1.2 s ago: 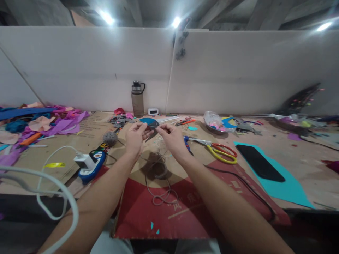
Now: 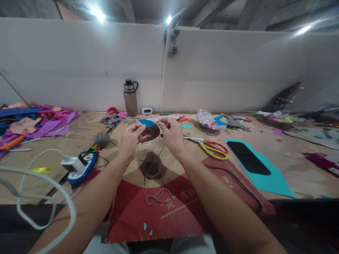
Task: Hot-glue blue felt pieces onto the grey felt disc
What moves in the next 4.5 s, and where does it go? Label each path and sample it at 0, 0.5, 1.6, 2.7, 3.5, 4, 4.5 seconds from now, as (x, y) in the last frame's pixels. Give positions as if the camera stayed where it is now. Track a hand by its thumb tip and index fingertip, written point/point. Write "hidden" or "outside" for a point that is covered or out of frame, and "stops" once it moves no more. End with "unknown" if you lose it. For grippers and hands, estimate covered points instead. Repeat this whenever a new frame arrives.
curved blue and grey felt piece: (150, 128) (152, 129) (150, 130) (147, 128) (154, 128) (150, 130) (142, 127)
left hand: (147, 126)/(145, 127) (148, 127)/(146, 128) (146, 125)/(146, 127) (147, 126)/(148, 126) (151, 128)/(151, 126) (147, 127)/(147, 127) (138, 123)/(136, 124)
right hand: (159, 122)/(157, 123) (159, 122)/(159, 125) (157, 128)/(158, 130) (153, 130)/(152, 132) (157, 128)/(153, 130) (151, 133)/(147, 131) (149, 140)/(145, 139)

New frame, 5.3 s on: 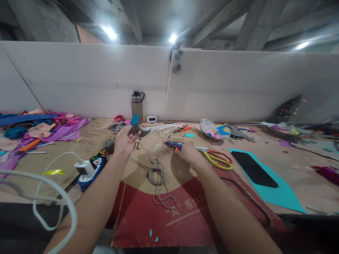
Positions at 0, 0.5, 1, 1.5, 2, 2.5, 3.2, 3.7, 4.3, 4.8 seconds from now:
curved blue and grey felt piece: (137, 127) (137, 128) (145, 133) (147, 132) (148, 132) (146, 132) (147, 132) (146, 131) (154, 133) (156, 135)
blue hot glue gun: (176, 146) (182, 134) (169, 131) (166, 133) (165, 134) (167, 133) (171, 131) (175, 146) (183, 150) (183, 150)
left hand: (131, 126)/(130, 127) (131, 128)/(130, 128) (142, 130)/(140, 131) (145, 129)/(143, 131) (145, 129)/(143, 131) (143, 129)/(142, 130) (143, 129)/(141, 130) (143, 129)/(142, 130) (153, 134)/(152, 133) (154, 134)/(153, 132)
right hand: (177, 150)/(181, 150) (178, 141)/(179, 140) (166, 142)/(163, 138) (164, 143)/(161, 142) (163, 143)/(162, 144) (165, 142)/(165, 143) (168, 140)/(169, 140) (177, 144)/(183, 146) (156, 137)/(157, 136) (159, 138)/(155, 137)

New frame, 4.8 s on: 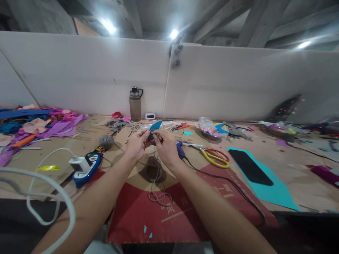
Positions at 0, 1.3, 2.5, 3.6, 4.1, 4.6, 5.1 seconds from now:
curved blue and grey felt piece: (153, 132) (153, 134) (156, 134) (157, 135) (160, 134) (156, 137) (157, 136)
left hand: (151, 131)/(150, 130) (151, 130)/(150, 132) (152, 132)/(152, 132) (153, 132)/(152, 131) (159, 138)/(156, 134) (157, 136)/(155, 131) (158, 136)/(158, 134)
right hand: (156, 135)/(151, 134) (158, 136)/(156, 134) (163, 132)/(163, 136) (163, 133)/(165, 137) (163, 133)/(162, 135) (159, 134)/(156, 134) (160, 134)/(159, 135)

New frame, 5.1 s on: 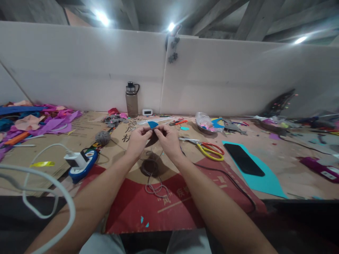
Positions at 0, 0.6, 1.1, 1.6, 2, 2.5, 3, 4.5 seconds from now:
curved blue and grey felt piece: (153, 131) (153, 132) (152, 130) (136, 123) (127, 122) (126, 120) (135, 126) (144, 127)
blue hot glue gun: (179, 147) (179, 147) (179, 147) (179, 147) (174, 144) (168, 141) (173, 131) hidden
grey yarn strand: (152, 174) (152, 174) (151, 174) (152, 171) (151, 167) (150, 169) stops
left hand: (154, 131)/(154, 129) (154, 132)/(155, 130) (152, 129)/(152, 129) (135, 122)/(134, 122) (123, 120)/(122, 120) (122, 119)/(120, 119) (132, 123)/(132, 123) (145, 126)/(144, 127)
right hand: (156, 129)/(155, 130) (159, 130)/(157, 132) (158, 130)/(159, 128) (154, 137)/(151, 141) (155, 138)/(153, 143) (169, 137)/(170, 143) (171, 140)/(170, 139) unknown

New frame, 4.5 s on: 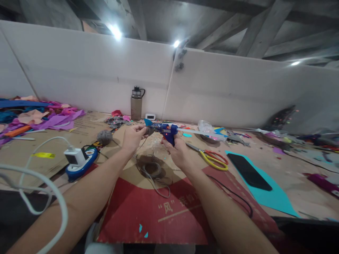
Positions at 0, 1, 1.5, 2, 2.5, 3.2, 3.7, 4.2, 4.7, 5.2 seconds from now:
blue hot glue gun: hidden (170, 131) (171, 131) (171, 132) (171, 132) (171, 132) (169, 132) (177, 130) (176, 144) (186, 148)

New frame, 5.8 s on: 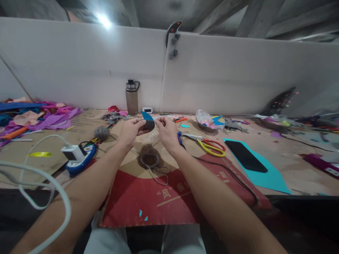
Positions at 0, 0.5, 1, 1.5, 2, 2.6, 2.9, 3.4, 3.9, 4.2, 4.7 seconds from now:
curved blue and grey felt piece: (149, 122) (149, 122) (150, 122) (150, 123) (150, 124) (153, 126) (154, 125) (154, 124) (134, 119) (124, 117) (129, 117)
blue hot glue gun: (180, 138) (180, 138) (180, 138) (180, 138) (180, 138) (180, 138) (180, 138) (180, 138) (180, 138) (180, 138) (171, 135)
left hand: (148, 121)/(146, 122) (148, 121)/(148, 121) (149, 121)/(149, 121) (147, 122)/(147, 120) (148, 120)/(147, 121) (154, 125)/(151, 120) (153, 125)/(152, 122) (154, 123)/(153, 123) (131, 114)/(129, 114) (119, 112)/(117, 114) (124, 112)/(122, 114)
right hand: (157, 120)/(155, 122) (156, 118)/(155, 120) (157, 118)/(156, 123) (155, 119)/(157, 123) (153, 120)/(157, 125) (153, 121)/(156, 124) (152, 122)/(155, 124) (152, 122)/(156, 124) (152, 122)/(152, 126) (168, 113)/(166, 121) (168, 128)/(171, 136)

